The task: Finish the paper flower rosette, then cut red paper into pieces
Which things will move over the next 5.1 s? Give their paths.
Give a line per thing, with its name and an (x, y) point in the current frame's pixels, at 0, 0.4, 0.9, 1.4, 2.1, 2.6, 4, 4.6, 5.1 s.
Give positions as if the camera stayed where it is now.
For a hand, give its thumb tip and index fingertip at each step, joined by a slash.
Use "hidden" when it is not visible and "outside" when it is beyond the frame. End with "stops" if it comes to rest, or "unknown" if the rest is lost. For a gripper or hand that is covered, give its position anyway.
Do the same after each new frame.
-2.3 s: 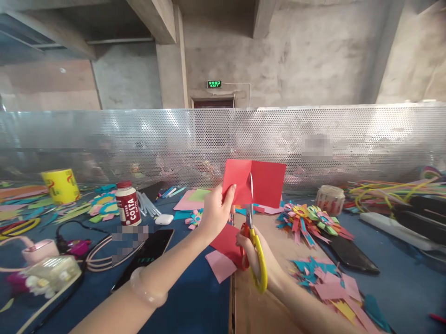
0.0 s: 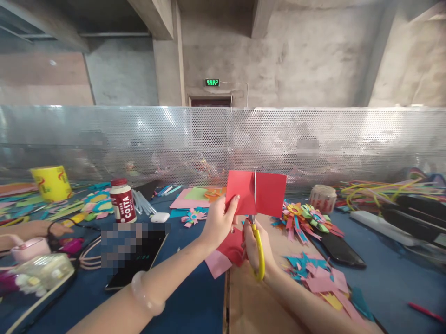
scissors with red and yellow handles: (254, 227) (252, 227) (260, 229) (275, 221) (259, 217) (260, 216) (257, 246) stops
red paper piece: (255, 193) (246, 193) (224, 195) (242, 240) (240, 233) (226, 218) (236, 226) (242, 226) (242, 225)
left hand: (240, 198)/(238, 208) (234, 196)/(232, 209) (223, 199)/(223, 203) (251, 240)/(256, 244) (241, 233)/(234, 223) (223, 208)/(223, 206) (235, 208)/(236, 215) (242, 222)/(241, 225) (243, 225)/(245, 224)
right hand: (246, 222)/(244, 231) (245, 224)/(244, 238) (251, 218)/(255, 234) (266, 212)/(267, 226) (257, 221)/(263, 222) (259, 222)/(265, 220) (240, 227)/(235, 220) (245, 223)/(239, 218) (247, 222)/(241, 221)

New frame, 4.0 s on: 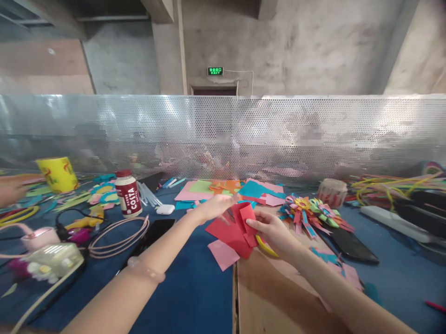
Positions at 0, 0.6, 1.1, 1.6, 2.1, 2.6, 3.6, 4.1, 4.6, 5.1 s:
red paper piece: (244, 219) (250, 219) (251, 218) (251, 218) (251, 218) (248, 225) (246, 226) (241, 248) (239, 237) (238, 233)
left hand: (243, 200)/(243, 208) (250, 215)/(249, 218) (251, 218)/(253, 217) (252, 216)/(252, 217) (252, 217)/(252, 218) (248, 219)/(238, 222) (238, 217)/(244, 221) (251, 229)/(245, 234) (249, 216)/(239, 221) (243, 210)/(234, 216)
right hand: (249, 220)/(243, 213) (254, 216)/(246, 211) (256, 215)/(249, 214) (257, 214)/(250, 214) (257, 215)/(250, 215) (249, 232)/(247, 232) (256, 217)/(268, 229) (245, 231)/(256, 245) (244, 235)/(258, 248) (244, 232)/(254, 245)

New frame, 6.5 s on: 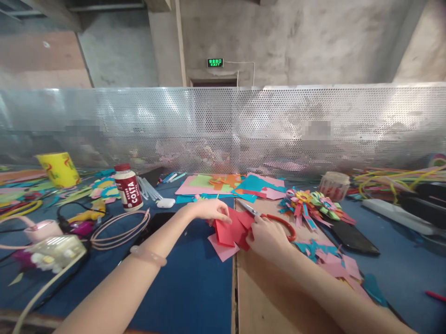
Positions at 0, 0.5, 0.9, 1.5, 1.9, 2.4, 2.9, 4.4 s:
red paper piece: (241, 227) (240, 222) (240, 211) (241, 214) (242, 215) (248, 203) (249, 213) (252, 201)
left hand: (231, 224)/(226, 222) (235, 209)/(233, 202) (238, 209)/(241, 198) (242, 215)/(239, 215) (241, 219)/(243, 214) (238, 197)/(245, 188) (239, 205)/(244, 206) (245, 198)/(244, 188)
right hand: (252, 232)/(254, 236) (255, 214)/(250, 217) (250, 210)/(245, 208) (248, 209)/(246, 205) (247, 215)/(244, 209) (253, 211)/(254, 207) (253, 215)/(248, 211) (260, 205)/(259, 193)

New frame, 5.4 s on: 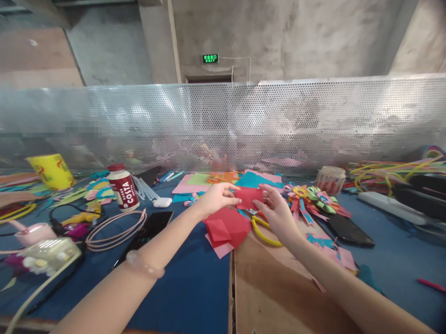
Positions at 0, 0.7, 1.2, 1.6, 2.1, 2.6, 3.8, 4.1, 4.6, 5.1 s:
red paper piece: (249, 199) (249, 198) (250, 196) (250, 195) (251, 196) (249, 196) (244, 210) stops
left hand: (243, 201)/(242, 192) (243, 199)/(243, 190) (244, 202)/(244, 190) (243, 203)/(243, 190) (243, 204)/(244, 190) (241, 203)/(245, 185) (239, 206)/(243, 203) stops
right hand: (255, 200)/(258, 188) (255, 198)/(259, 188) (257, 196)/(261, 187) (257, 197)/(261, 187) (257, 197)/(262, 187) (256, 197)/(260, 186) (252, 206)/(248, 207) stops

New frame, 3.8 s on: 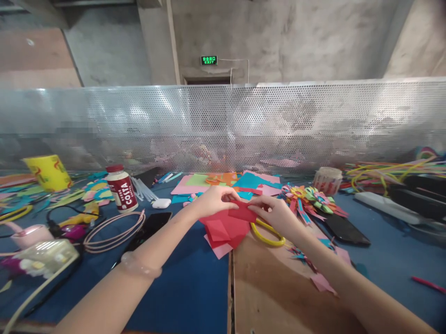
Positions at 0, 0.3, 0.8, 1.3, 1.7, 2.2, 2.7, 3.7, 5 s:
red paper piece: (243, 211) (243, 210) (243, 210) (243, 211) (244, 212) (243, 211) (245, 202) (249, 203) (243, 207)
left hand: (238, 207)/(242, 204) (239, 208)/(242, 200) (240, 208)/(241, 201) (240, 207)/(241, 203) (239, 206)/(241, 203) (239, 205)/(240, 204) (238, 205)/(238, 202) (241, 205)/(239, 202) (236, 210)/(234, 207)
right hand: (251, 207)/(247, 207) (251, 206)/(249, 205) (251, 206)/(249, 204) (253, 205)/(249, 205) (252, 205)/(249, 206) (252, 206)/(250, 208) (253, 196)/(252, 187) (244, 211)/(238, 212) (251, 203)/(247, 205)

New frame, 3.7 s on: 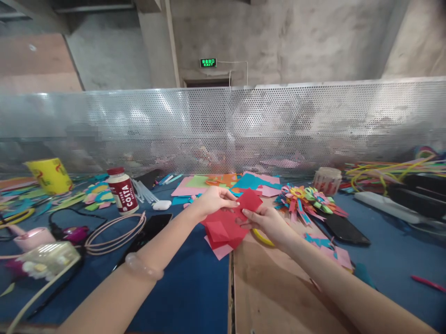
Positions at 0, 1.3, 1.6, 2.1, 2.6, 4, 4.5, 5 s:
scissors with red and yellow handles: (260, 230) (260, 230) (260, 230) (260, 230) (260, 230) (247, 192) (258, 195) (268, 199)
red paper piece: (249, 203) (243, 208) (239, 211) (233, 198) (245, 206) (258, 209) (267, 213) (255, 180)
left hand: (240, 206)/(238, 203) (236, 210)/(234, 208) (232, 213)/(231, 210) (231, 201)/(232, 191) (245, 208)/(241, 202) (261, 207)/(262, 203) (262, 207)/(266, 200) (245, 177)/(245, 173)
right hand: (243, 211)/(238, 213) (251, 204)/(247, 206) (246, 206)/(241, 211) (253, 208)/(253, 209) (256, 207)/(251, 197) (253, 198)/(244, 199) unknown

